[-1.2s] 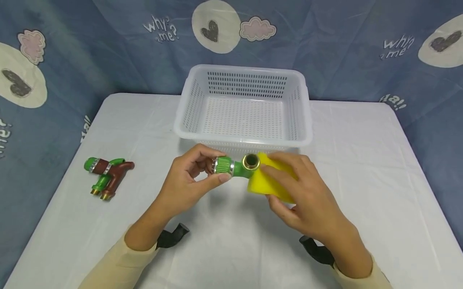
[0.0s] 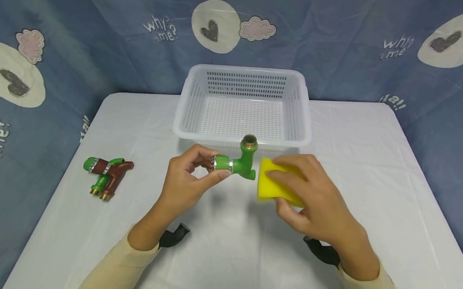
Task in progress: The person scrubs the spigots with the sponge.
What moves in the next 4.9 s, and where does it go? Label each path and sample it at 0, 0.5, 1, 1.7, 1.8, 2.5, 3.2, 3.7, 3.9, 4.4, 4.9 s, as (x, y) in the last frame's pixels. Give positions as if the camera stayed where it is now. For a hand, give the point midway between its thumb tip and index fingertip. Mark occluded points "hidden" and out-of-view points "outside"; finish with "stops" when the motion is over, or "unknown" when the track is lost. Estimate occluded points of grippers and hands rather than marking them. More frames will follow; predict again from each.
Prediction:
green spigot: (240, 164) (236, 161) (239, 161) (240, 163) (240, 163) (241, 164) (243, 167) (237, 164) (235, 162) (236, 158) (252, 124)
yellow sponge: (279, 181) (257, 196) (250, 202) (250, 204) (262, 192) (277, 182) (279, 177) (265, 184) (269, 195) (252, 201) (255, 201)
left hand: (218, 167) (215, 162) (216, 164) (218, 165) (218, 167) (218, 167) (222, 169) (216, 163) (215, 161) (215, 161) (232, 127)
right hand: (266, 185) (246, 197) (241, 201) (242, 202) (250, 194) (265, 183) (266, 178) (254, 188) (257, 196) (243, 201) (243, 204)

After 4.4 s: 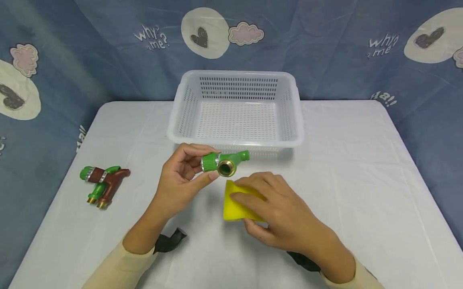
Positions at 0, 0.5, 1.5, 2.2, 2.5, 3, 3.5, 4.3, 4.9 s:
green spigot: (226, 161) (241, 127) (267, 124) (271, 125) (271, 124) (267, 124) stops
brown spigot: (111, 181) (111, 181) (111, 181) (111, 181) (111, 181) (111, 181) (123, 180) (140, 178) (223, 191)
yellow sponge: (244, 202) (247, 202) (245, 197) (243, 198) (244, 199) (246, 199) (239, 200) (244, 194) (248, 186)
left hand: (207, 164) (222, 130) (254, 121) (257, 123) (257, 119) (223, 130) (124, 156) (130, 178) (220, 185)
right hand: (236, 203) (235, 205) (236, 203) (234, 205) (235, 205) (236, 203) (228, 203) (233, 196) (236, 193)

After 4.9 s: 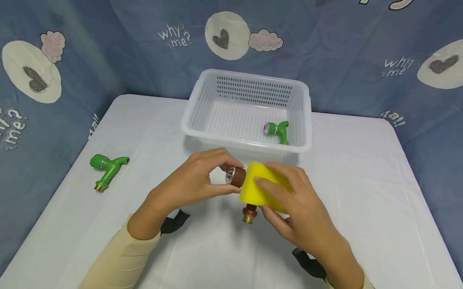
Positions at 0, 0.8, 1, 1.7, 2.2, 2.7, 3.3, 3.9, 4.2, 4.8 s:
brown spigot: (245, 186) (241, 176) (250, 175) (256, 178) (259, 173) (261, 171) (259, 171) (269, 171) stops
yellow sponge: (263, 186) (264, 184) (279, 172) (280, 174) (273, 185) (295, 166) (298, 165) (302, 164) stops
left hand: (233, 183) (234, 178) (236, 178) (236, 177) (240, 174) (241, 173) (242, 175) (247, 175) stops
right hand: (252, 191) (255, 187) (269, 174) (269, 176) (265, 186) (284, 168) (285, 165) (289, 163) stops

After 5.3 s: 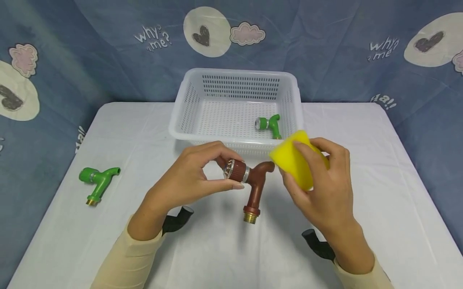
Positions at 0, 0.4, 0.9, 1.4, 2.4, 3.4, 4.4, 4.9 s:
brown spigot: (254, 180) (256, 180) (250, 180) (247, 173) (250, 174) (249, 173) (248, 182) (246, 169)
yellow sponge: (297, 159) (291, 161) (276, 176) (273, 199) (287, 176) (290, 175) (283, 172) (289, 165)
left hand: (235, 178) (235, 176) (234, 175) (233, 175) (234, 169) (232, 167) (238, 172) (235, 167)
right hand: (283, 159) (281, 159) (265, 179) (259, 200) (273, 176) (278, 173) (270, 172) (277, 165)

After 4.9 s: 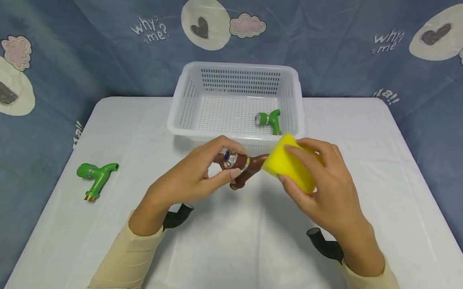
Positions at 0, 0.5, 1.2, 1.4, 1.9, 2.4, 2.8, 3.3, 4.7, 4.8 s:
brown spigot: (245, 167) (243, 167) (240, 161) (238, 163) (241, 153) (248, 161) (255, 163) (255, 163) (255, 175) (256, 173)
yellow sponge: (289, 163) (276, 172) (285, 172) (269, 175) (281, 173) (277, 171) (291, 162) (283, 167) (285, 167) (290, 164)
left hand: (234, 164) (239, 172) (232, 164) (236, 167) (229, 158) (238, 169) (237, 168) (238, 168) (236, 172) (235, 170)
right hand: (277, 163) (263, 173) (270, 174) (256, 178) (269, 176) (264, 175) (275, 166) (271, 172) (277, 170) (282, 167)

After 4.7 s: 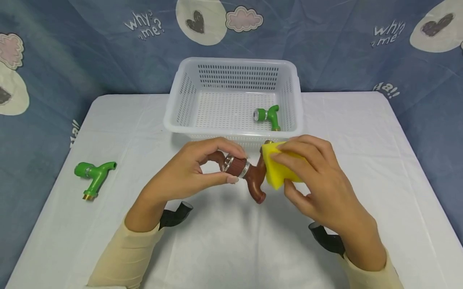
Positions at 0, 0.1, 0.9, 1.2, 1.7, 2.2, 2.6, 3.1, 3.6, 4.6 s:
brown spigot: (252, 173) (253, 171) (251, 169) (251, 172) (247, 174) (240, 171) (241, 167) (243, 167) (239, 164) (239, 165)
yellow sponge: (283, 165) (287, 161) (290, 159) (281, 163) (272, 171) (269, 176) (280, 166) (275, 168) (268, 167) (272, 162)
left hand: (233, 170) (232, 168) (231, 167) (233, 172) (236, 175) (236, 167) (235, 168) (240, 170) (235, 163) (229, 156)
right hand: (274, 167) (280, 164) (279, 163) (272, 167) (263, 173) (262, 176) (269, 169) (265, 171) (258, 171) (267, 166)

